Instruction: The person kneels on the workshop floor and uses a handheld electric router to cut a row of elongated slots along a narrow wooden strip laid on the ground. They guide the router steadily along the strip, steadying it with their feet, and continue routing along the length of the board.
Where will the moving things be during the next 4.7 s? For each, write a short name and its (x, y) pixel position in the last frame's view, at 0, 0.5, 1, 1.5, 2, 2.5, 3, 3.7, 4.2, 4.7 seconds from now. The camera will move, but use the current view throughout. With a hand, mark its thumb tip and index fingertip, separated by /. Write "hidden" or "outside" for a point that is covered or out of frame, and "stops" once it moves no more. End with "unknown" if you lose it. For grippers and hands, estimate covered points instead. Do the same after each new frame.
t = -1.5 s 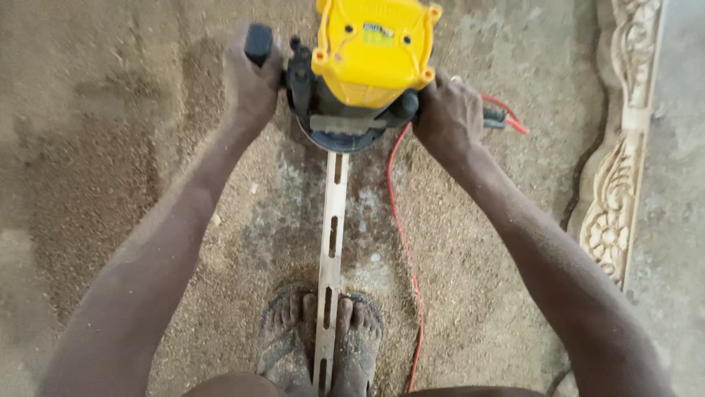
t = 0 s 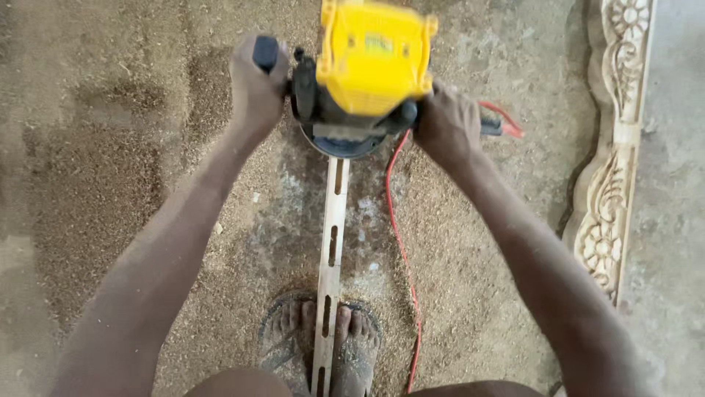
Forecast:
yellow and black electric router: (359, 79) (363, 80) (364, 78) (367, 58) (365, 50) (367, 50) (368, 37) (370, 56) stops
left hand: (287, 37)/(282, 42) (291, 27)/(284, 37) (291, 30)/(284, 38) (291, 24)/(286, 32) (288, 16)/(285, 27) (294, 12)/(289, 23) outside/(288, 11) (297, 8)/(292, 14) (298, 2)/(291, 11) outside/(291, 3)
right hand: (412, 105)/(419, 85) (409, 101)/(414, 75) (413, 100)/(418, 83) (409, 95)/(416, 74) (405, 88)/(420, 69) (404, 93)/(421, 71) (406, 84)/(420, 63) (413, 87)/(418, 61) (413, 82)/(419, 55) (417, 83)/(422, 54)

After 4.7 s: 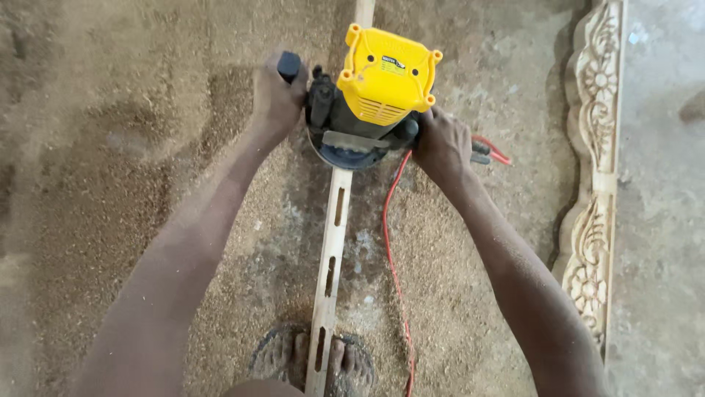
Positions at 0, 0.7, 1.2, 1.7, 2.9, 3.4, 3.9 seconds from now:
yellow and black electric router: (370, 101) (374, 71) (371, 84) (373, 93) (372, 130) (371, 139) (388, 43)
left hand: (310, 49)/(304, 56) (309, 38)/(306, 46) (312, 42)/(306, 56) (312, 48)/(301, 56) (307, 87)/(300, 100) (309, 101)/(297, 106) (312, 13)/(302, 24)
right hand: (412, 128)/(417, 104) (407, 123)/(421, 101) (408, 118)/(415, 95) (416, 121)/(418, 103) (420, 155)/(417, 141) (421, 167)/(418, 146) (441, 96)/(442, 60)

